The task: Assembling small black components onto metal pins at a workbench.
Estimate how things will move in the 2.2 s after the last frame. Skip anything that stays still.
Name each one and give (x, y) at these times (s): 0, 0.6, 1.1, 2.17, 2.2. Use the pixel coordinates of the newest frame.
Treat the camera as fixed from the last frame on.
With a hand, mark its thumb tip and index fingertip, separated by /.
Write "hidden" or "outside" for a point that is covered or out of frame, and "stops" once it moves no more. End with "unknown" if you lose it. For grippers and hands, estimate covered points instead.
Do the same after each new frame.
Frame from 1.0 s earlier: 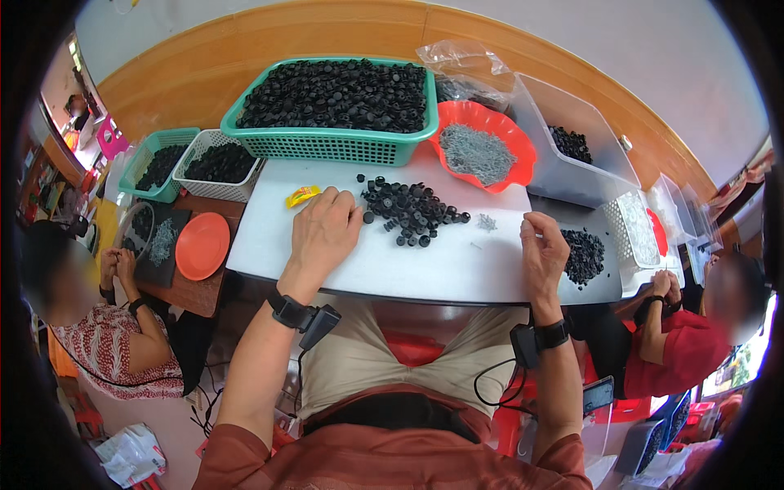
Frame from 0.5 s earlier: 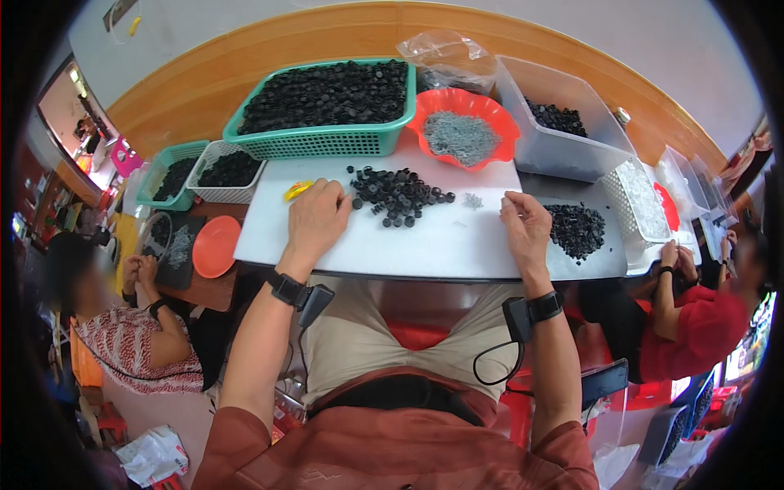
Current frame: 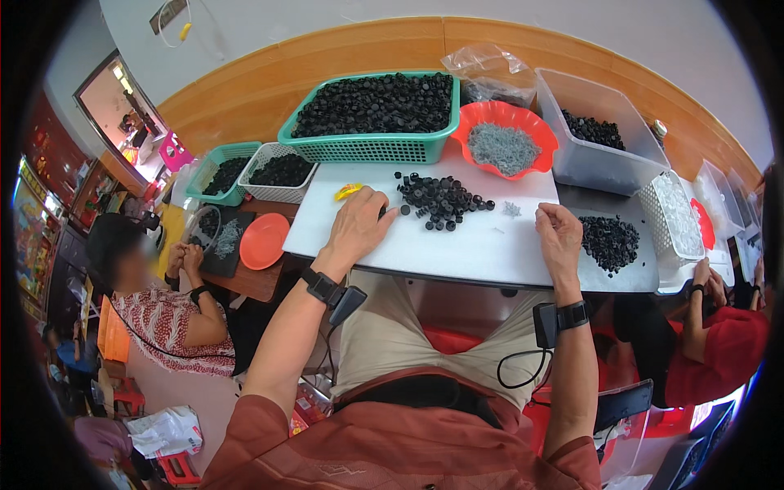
handful of small black caps: (382, 212) hidden hidden (353, 203) (359, 200)
left hand: (393, 212)/(382, 208) (390, 208)/(375, 216) (373, 188)/(361, 209) (338, 187)/(348, 187) (343, 185)/(353, 186)

